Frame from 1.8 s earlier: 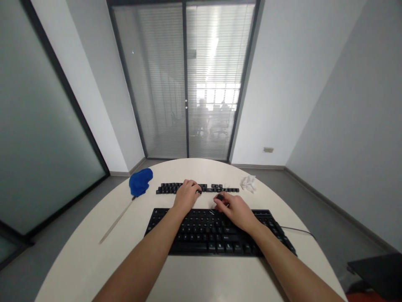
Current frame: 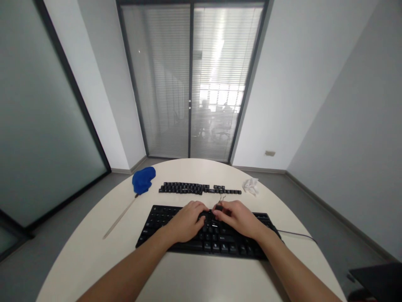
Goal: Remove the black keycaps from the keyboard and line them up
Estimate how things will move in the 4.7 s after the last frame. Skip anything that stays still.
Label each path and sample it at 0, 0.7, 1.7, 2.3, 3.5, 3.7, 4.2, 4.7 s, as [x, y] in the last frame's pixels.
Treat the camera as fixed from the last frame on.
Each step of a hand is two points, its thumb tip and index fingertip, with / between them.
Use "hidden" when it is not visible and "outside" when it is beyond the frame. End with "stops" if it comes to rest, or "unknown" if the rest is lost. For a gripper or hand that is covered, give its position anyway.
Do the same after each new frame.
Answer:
wire keycap puller with black handle: [219, 207] [218, 205] [219, 204] [219, 203] [223, 196] [217, 194] [211, 191] [210, 192]
black keycap: hidden [211, 219] [210, 214] [212, 212] [213, 197] [209, 195] [204, 193] [204, 194]
left hand: [204, 218]/[210, 213] [210, 225]/[213, 215] [208, 219]/[209, 211] [211, 222]/[213, 219] [207, 219]/[204, 220] stops
right hand: [214, 213]/[217, 218] [214, 209]/[217, 219] [214, 206]/[212, 215] [214, 205]/[214, 212] [215, 198]/[214, 196] [211, 195]/[212, 194] [208, 195]/[209, 193] [206, 195]/[206, 192]

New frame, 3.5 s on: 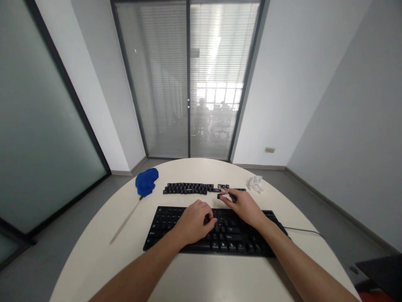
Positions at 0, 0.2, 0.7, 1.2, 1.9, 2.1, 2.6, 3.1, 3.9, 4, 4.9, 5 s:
wire keycap puller with black handle: [229, 195] [222, 193] [216, 191] [215, 191] [219, 186] [228, 189] [234, 207] [228, 215] [234, 205] [236, 202] [233, 205] [233, 205]
black keycap: [219, 196] [214, 194] [209, 193] stops
black keycap: hidden hidden hidden hidden hidden hidden hidden hidden hidden [228, 220] [216, 213] [215, 213]
left hand: [215, 219]/[212, 220] [214, 220]/[212, 222] [214, 220]/[212, 221] [214, 220]/[213, 221] [214, 220]/[213, 221] [214, 221]/[214, 221] [214, 220]/[214, 220] [213, 219]/[214, 220] [214, 219]/[214, 219] [215, 219]/[214, 219] [214, 217]/[215, 213] [214, 217]/[217, 213]
right hand: [221, 197]/[220, 196] [216, 195]/[217, 193] [213, 195]/[213, 193] [211, 194]/[211, 191] [212, 186]/[212, 189] [221, 187]/[216, 191] [224, 210]/[225, 215] [220, 216]/[220, 221] [228, 206]/[227, 217] [230, 202]/[227, 212] [226, 205]/[218, 206] [226, 205]/[219, 207]

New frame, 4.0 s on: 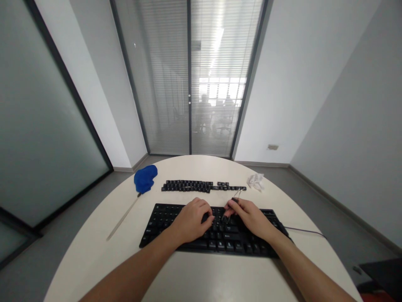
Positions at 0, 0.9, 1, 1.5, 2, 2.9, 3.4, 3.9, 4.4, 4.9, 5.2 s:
wire keycap puller with black handle: [234, 200] [231, 204] [231, 204] [230, 204] [226, 208] [224, 214] [227, 212] [221, 195] [218, 192] stops
black keycap: [226, 219] [213, 212] [213, 211] [216, 214] [217, 216] [214, 214] [214, 209] [215, 196] [212, 192] stops
left hand: [213, 218]/[212, 218] [212, 215]/[213, 212] [212, 216]/[214, 211] [215, 218]/[220, 214] [218, 224]/[219, 222] [213, 217]/[212, 212] stops
right hand: [228, 201]/[225, 211] [224, 204]/[216, 204] [224, 203]/[217, 205] [224, 204]/[217, 200] [219, 209]/[216, 210] [219, 216]/[213, 211] [220, 213]/[215, 207] [219, 197]/[219, 194] [216, 193]/[215, 190] stops

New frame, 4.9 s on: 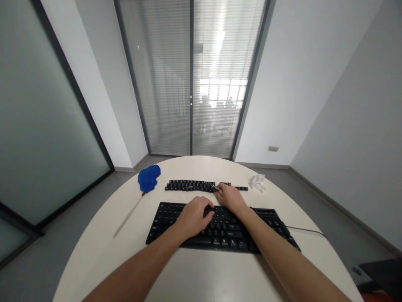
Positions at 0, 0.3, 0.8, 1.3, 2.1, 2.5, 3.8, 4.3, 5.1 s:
wire keycap puller with black handle: [220, 190] [221, 190] [244, 201] [249, 205] [252, 209] [252, 207] [253, 206] [251, 207] [247, 205]
right hand: [217, 192]/[217, 190] [217, 191]/[218, 190] [240, 189]/[237, 202] [243, 193]/[242, 206] [245, 194]/[247, 211] [240, 197]/[248, 211] [246, 194]/[249, 209] [241, 194]/[249, 211] [237, 196]/[246, 212]

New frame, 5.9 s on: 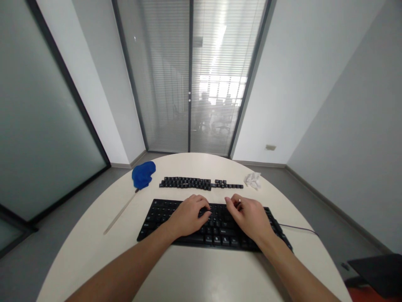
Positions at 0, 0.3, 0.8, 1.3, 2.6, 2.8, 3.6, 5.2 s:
wire keycap puller with black handle: [239, 206] [239, 208] [243, 203] [230, 208] [230, 209] [230, 209] [229, 209] [246, 200]
black keycap: hidden hidden [227, 216] [213, 211] [213, 213] [213, 213] [213, 208] [216, 189]
left hand: [210, 213]/[211, 212] [209, 213]/[211, 212] [210, 213]/[211, 211] [213, 217]/[213, 211] [213, 219]/[213, 214] [213, 219]/[213, 213] [210, 215]/[210, 210] [214, 191]/[215, 188]
right hand: [226, 199]/[232, 210] [228, 205]/[230, 216] [232, 198]/[232, 209] [219, 204]/[216, 210] [218, 209]/[216, 212] [217, 209]/[216, 211] [217, 206]/[216, 209] [239, 189]/[237, 203]

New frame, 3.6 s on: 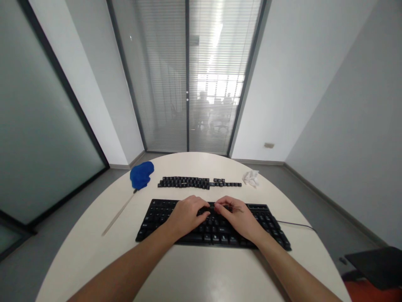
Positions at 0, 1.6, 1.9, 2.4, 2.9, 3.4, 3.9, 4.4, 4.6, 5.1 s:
wire keycap puller with black handle: [227, 207] [244, 198] [245, 197] [250, 202] [246, 204] [237, 201] [236, 199] [232, 198] stops
black keycap: [211, 206] [215, 188] stops
black keycap: hidden hidden hidden hidden hidden hidden [230, 216] [218, 210] [214, 209] [217, 211]
left hand: [208, 213]/[209, 209] [213, 190]/[213, 187] [212, 188]/[212, 187] [222, 208]/[221, 194] [220, 219]/[222, 207] [213, 213]/[216, 205] [213, 214]/[216, 207] [217, 216]/[217, 208] [215, 215]/[216, 210] [216, 217]/[219, 210]
right hand: [216, 204]/[215, 208] [237, 187]/[235, 201] [239, 187]/[236, 200] [235, 199]/[238, 209] [231, 205]/[238, 214] [227, 204]/[229, 211] [228, 200]/[230, 211] [223, 199]/[221, 206] [220, 201]/[215, 205] [221, 200]/[217, 207]

